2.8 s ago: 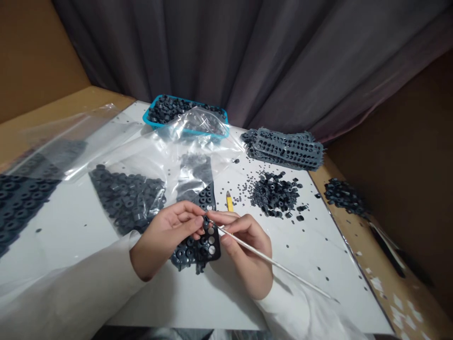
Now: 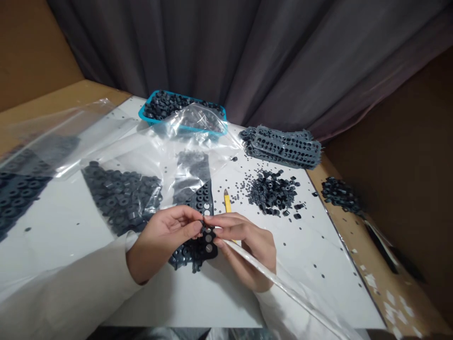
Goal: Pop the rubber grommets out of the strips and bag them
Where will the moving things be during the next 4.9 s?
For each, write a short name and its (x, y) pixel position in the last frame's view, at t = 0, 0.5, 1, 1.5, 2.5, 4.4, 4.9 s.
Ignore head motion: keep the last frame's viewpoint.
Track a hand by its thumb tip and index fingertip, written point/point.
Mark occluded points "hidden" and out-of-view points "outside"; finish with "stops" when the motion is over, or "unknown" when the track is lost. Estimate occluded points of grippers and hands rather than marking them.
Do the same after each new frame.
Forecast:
thin white stick: (283, 286) (275, 291) (281, 289) (275, 292) (240, 218) stops
left hand: (207, 223)/(203, 222) (206, 223)/(201, 223) (204, 221)/(194, 218) (203, 221)/(193, 219) (203, 219)/(202, 216) unknown
right hand: (217, 241)/(214, 241) (216, 242)/(212, 242) (217, 244)/(216, 242) (218, 240)/(214, 240) (248, 192)/(238, 192) (227, 110)/(229, 108) (221, 99)/(223, 100)

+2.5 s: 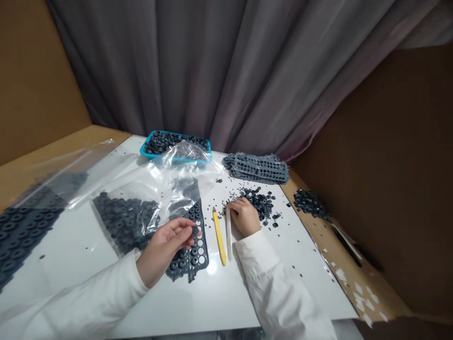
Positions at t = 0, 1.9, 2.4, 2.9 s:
right hand: (232, 208)/(225, 208) (211, 143)/(212, 141) (206, 136)/(207, 136) (140, 71)/(142, 71)

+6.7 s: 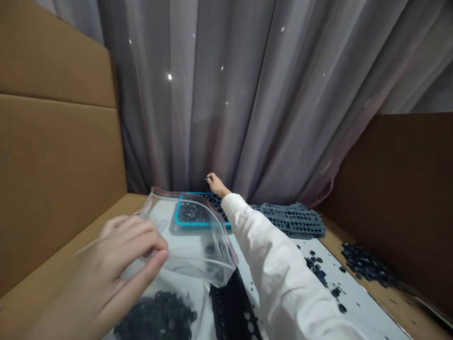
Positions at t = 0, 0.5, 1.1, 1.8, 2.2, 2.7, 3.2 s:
clear zip bag of grommets: hidden (183, 277) (182, 290) (176, 298) (177, 303) (174, 312) (169, 316)
handful of black grommets: hidden (213, 174) (203, 210) (196, 217) (195, 217) (190, 215) (182, 229)

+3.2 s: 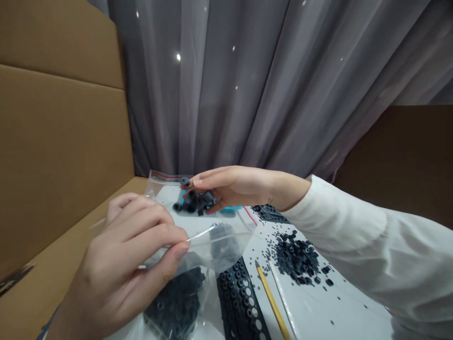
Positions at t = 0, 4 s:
clear zip bag of grommets: (191, 259) (180, 228)
left hand: (179, 238)/(185, 252) (168, 184)/(171, 183)
right hand: (193, 182)/(181, 191) (212, 166)/(217, 164)

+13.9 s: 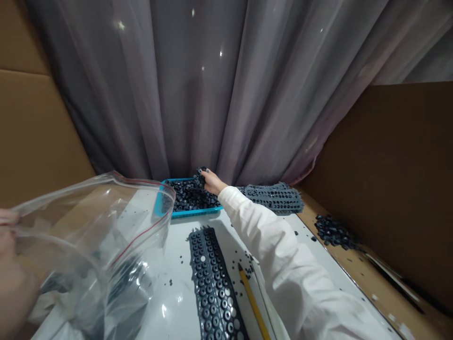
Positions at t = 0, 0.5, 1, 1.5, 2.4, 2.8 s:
clear zip bag of grommets: hidden hidden (183, 270) (182, 288) hidden hidden
handful of black grommets: (200, 178) (217, 204) (248, 195) (209, 236) (190, 256) (190, 249)
right hand: (197, 170)/(200, 170) (212, 191)/(211, 193) (242, 181)/(238, 182) (199, 227)/(201, 225) (186, 258)/(181, 251) (185, 260)/(183, 251)

